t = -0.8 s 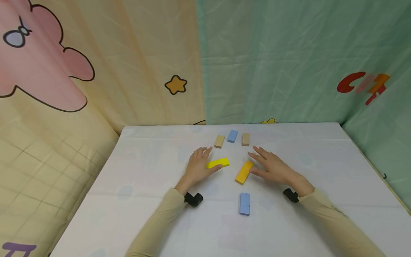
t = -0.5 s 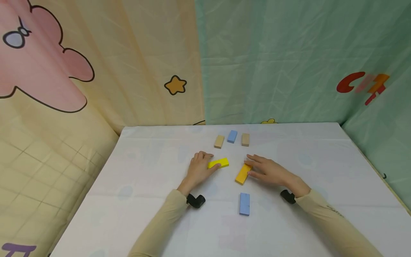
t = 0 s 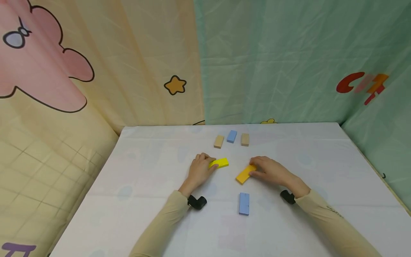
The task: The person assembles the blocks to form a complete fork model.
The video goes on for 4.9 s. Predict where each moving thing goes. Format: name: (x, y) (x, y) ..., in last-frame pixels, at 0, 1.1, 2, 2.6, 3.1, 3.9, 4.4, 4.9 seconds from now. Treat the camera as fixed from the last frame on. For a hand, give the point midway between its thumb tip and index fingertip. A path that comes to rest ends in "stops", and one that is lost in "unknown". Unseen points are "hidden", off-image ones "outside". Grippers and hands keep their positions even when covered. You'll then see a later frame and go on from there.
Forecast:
long yellow block: (218, 163) (219, 165) (229, 165) (234, 168) stops
long orange block: (247, 173) (253, 177) (257, 169) (258, 167) (258, 167) (258, 163) (248, 155) (237, 152)
left hand: (215, 163) (217, 166) (227, 166) (232, 168) (232, 170) (236, 175) stops
right hand: (249, 170) (255, 180) (259, 172) (260, 170) (260, 171) (260, 166) (250, 157) (237, 152)

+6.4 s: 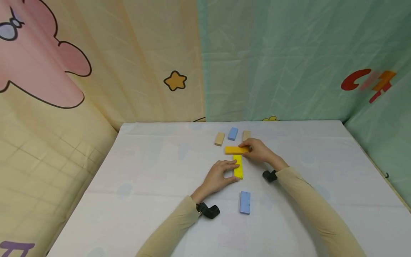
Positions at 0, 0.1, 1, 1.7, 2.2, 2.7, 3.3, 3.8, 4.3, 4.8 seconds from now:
right hand: (240, 152) (240, 152) (240, 153) (241, 153) (241, 153) (241, 153) (241, 153) (244, 159) (244, 196) (244, 209)

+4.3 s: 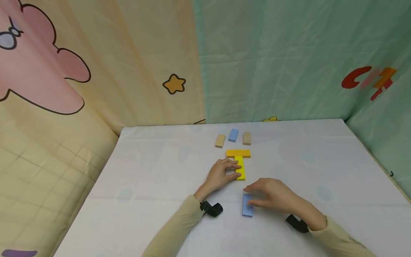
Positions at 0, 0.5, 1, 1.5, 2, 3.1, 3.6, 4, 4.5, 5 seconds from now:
blue block: (247, 205) (247, 205) (248, 202) (246, 194) (244, 193) (242, 189) stops
right hand: (245, 198) (246, 212) (247, 206) (245, 198) (245, 199) (242, 196) (243, 195) (242, 192) (243, 191) (248, 188)

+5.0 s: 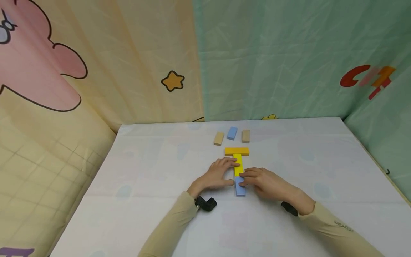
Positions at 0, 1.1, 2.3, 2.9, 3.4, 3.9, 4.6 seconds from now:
right hand: (246, 186) (245, 184) (249, 160) (247, 138) (246, 140) (245, 143) (246, 145)

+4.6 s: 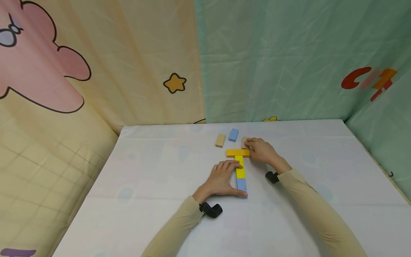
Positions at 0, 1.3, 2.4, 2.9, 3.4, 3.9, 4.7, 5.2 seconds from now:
blue block: (234, 135) (234, 135) (234, 135) (233, 135) (235, 138) (236, 139) (236, 142) (237, 143)
right hand: (247, 146) (247, 147) (241, 138) (235, 141) (236, 141) (238, 143) (238, 146) (237, 148)

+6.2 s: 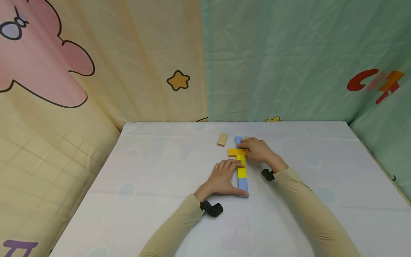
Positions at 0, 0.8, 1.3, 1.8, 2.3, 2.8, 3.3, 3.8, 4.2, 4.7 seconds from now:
left hand: (244, 181) (245, 181) (245, 181) (244, 181) (245, 181) (244, 181) (244, 182) (244, 176) (225, 150) (229, 150)
right hand: (240, 147) (240, 147) (240, 149) (238, 154) (239, 156) unknown

